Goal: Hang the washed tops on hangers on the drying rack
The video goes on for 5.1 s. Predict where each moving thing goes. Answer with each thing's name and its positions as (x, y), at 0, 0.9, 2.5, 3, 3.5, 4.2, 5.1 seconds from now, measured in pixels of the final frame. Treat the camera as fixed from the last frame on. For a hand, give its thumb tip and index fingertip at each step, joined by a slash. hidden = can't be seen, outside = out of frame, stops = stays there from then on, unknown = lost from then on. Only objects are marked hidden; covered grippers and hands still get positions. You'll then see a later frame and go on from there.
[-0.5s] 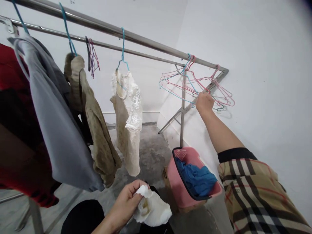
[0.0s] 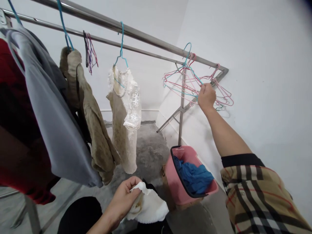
white top: (149, 205) (137, 194) (142, 188) (131, 189) (135, 190) (135, 187) (142, 185)
turquoise wire hanger: (184, 79) (176, 186) (159, 174) (155, 166) (154, 172) (134, 168) (138, 160)
left hand: (146, 187)/(142, 191) (136, 169)/(136, 172) (136, 175)/(143, 170) (123, 172)/(132, 164) (120, 177)/(131, 170) (103, 179)/(109, 173) (115, 172)/(118, 167)
right hand: (204, 86)/(201, 86) (187, 180)/(180, 179) (164, 174)/(160, 166) (150, 178)/(149, 173) unknown

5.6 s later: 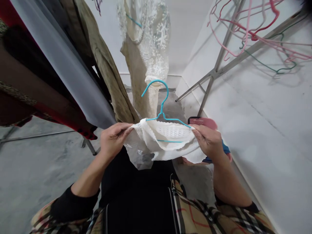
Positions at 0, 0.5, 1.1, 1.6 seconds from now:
white top: (160, 142) (167, 142) (204, 150) (205, 68)
turquoise wire hanger: (162, 122) (178, 119) (200, 116) outside
right hand: (194, 131)/(187, 126) (205, 133)/(198, 127) (264, 139)/(263, 133) outside

